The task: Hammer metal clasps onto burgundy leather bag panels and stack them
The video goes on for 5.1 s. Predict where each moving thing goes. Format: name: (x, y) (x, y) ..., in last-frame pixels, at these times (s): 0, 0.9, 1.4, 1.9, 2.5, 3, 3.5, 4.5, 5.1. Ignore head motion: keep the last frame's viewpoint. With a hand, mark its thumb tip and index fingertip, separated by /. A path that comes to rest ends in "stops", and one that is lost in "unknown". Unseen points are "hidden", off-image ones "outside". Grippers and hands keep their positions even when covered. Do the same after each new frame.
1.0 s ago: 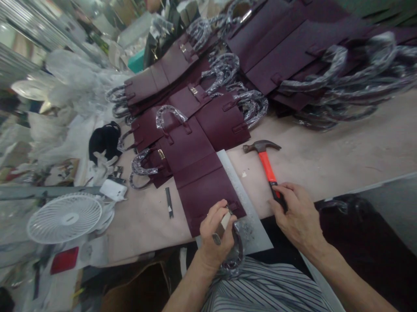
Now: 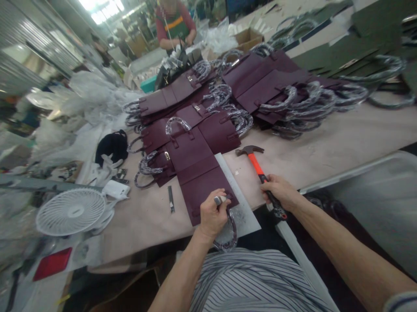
claw hammer with red and black handle: (256, 166) (261, 153) (274, 186) (382, 175) (264, 171) (259, 174) stops
steel punch with crosspiece: (220, 201) (223, 196) (226, 193) (227, 191) (227, 194) (207, 187) (146, 208) stops
left hand: (226, 198)/(228, 198) (227, 198)/(230, 198) (227, 198)/(230, 199) (227, 198)/(229, 200) (229, 199)/(230, 195) (213, 188)/(215, 187) (150, 209)/(149, 216) (198, 229)/(206, 225) (198, 215)/(202, 214)
right hand: (260, 188)/(264, 183) (265, 171)/(269, 178) (297, 222)/(311, 224) (312, 223)/(326, 229) (271, 185)/(275, 192) (233, 204)/(226, 192) (234, 202)/(227, 190) (231, 209)/(217, 210) (226, 202)/(219, 205)

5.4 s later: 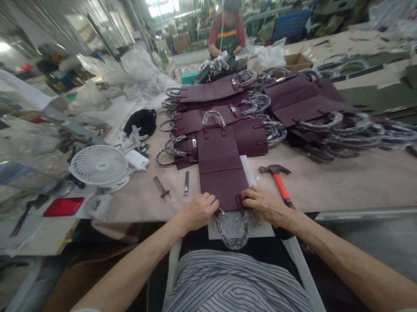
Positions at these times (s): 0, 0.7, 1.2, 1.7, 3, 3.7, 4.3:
flat dark steel chisel: (186, 183) (186, 183) (186, 183) (185, 179) (212, 195) (216, 195) (220, 193)
left hand: (210, 208)/(213, 210) (210, 208)/(219, 205) (190, 184)/(188, 183) (187, 185)/(184, 189) (217, 197)/(219, 191) (222, 196)/(223, 193) (223, 195)/(227, 194)
right hand: (247, 205)/(244, 209) (252, 201)/(240, 197) stops

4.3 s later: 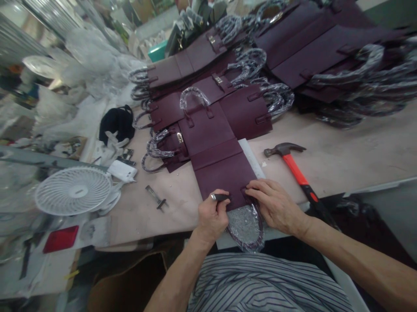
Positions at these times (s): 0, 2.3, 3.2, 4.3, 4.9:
claw hammer with red and black handle: (295, 169) (269, 222) (293, 200) (253, 170) (253, 171)
flat dark steel chisel: (220, 198) (223, 202) (225, 200) (221, 203) (225, 214)
left hand: (224, 198)/(229, 196) (227, 200)/(232, 195) (230, 199)/(232, 197) (229, 201)/(229, 197) (229, 208)/(231, 203)
right hand: (259, 201)/(244, 194) (302, 244)/(313, 254) (288, 217)/(300, 229) (249, 186)/(260, 183) (248, 187)/(260, 183)

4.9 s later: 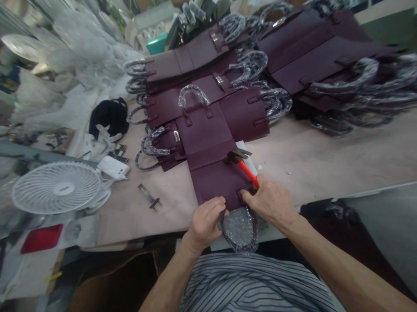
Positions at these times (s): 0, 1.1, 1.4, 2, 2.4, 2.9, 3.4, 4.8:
claw hammer with red and black handle: (249, 173) (247, 174) (246, 174) (246, 173) (248, 174) (299, 198) hidden (297, 173)
flat dark steel chisel: (222, 218) (219, 199) (222, 199) (219, 194) (223, 197) (228, 195) (228, 195) (179, 182)
left hand: (224, 210)/(226, 206) (225, 198)/(227, 196) (226, 198)/(229, 196) (226, 196)/(227, 194) (228, 198)/(230, 196) (231, 200)/(234, 197) (231, 199)/(233, 198) (178, 190)/(177, 190)
right hand: (244, 189)/(255, 186) (245, 189)/(254, 186) (245, 189)/(254, 186) (245, 189)/(254, 185) (245, 187)/(254, 185) (298, 217)/(306, 226) unknown

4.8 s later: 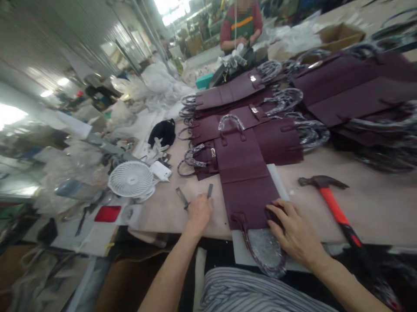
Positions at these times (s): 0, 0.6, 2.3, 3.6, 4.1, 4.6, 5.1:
claw hammer with red and black handle: (334, 206) (334, 206) (334, 206) (334, 206) (330, 203) (352, 198) (340, 200)
small brass punch: hidden hidden (215, 185) (247, 209) (251, 209) (255, 212) (254, 213)
left hand: (208, 199)/(206, 200) (181, 185)/(182, 187) (214, 189)/(215, 191) (248, 211)/(254, 212) (252, 212)/(257, 215) (254, 216)/(259, 217) (254, 216)/(259, 217)
right hand: (269, 218)/(266, 206) (268, 218)/(265, 205) (264, 224)/(264, 207) (265, 226)/(265, 207) (324, 214)/(332, 206) (341, 217)/(343, 232) unknown

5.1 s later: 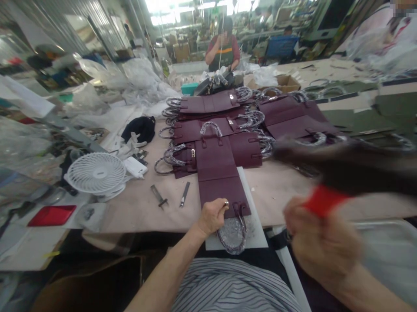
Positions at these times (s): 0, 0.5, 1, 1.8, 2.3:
small brass punch: (226, 204) (227, 204) (222, 197) (199, 180) (150, 182)
left hand: (226, 206)/(230, 207) (228, 206)/(230, 208) (223, 195)/(225, 201) (200, 181)/(201, 184) (153, 182)/(152, 186)

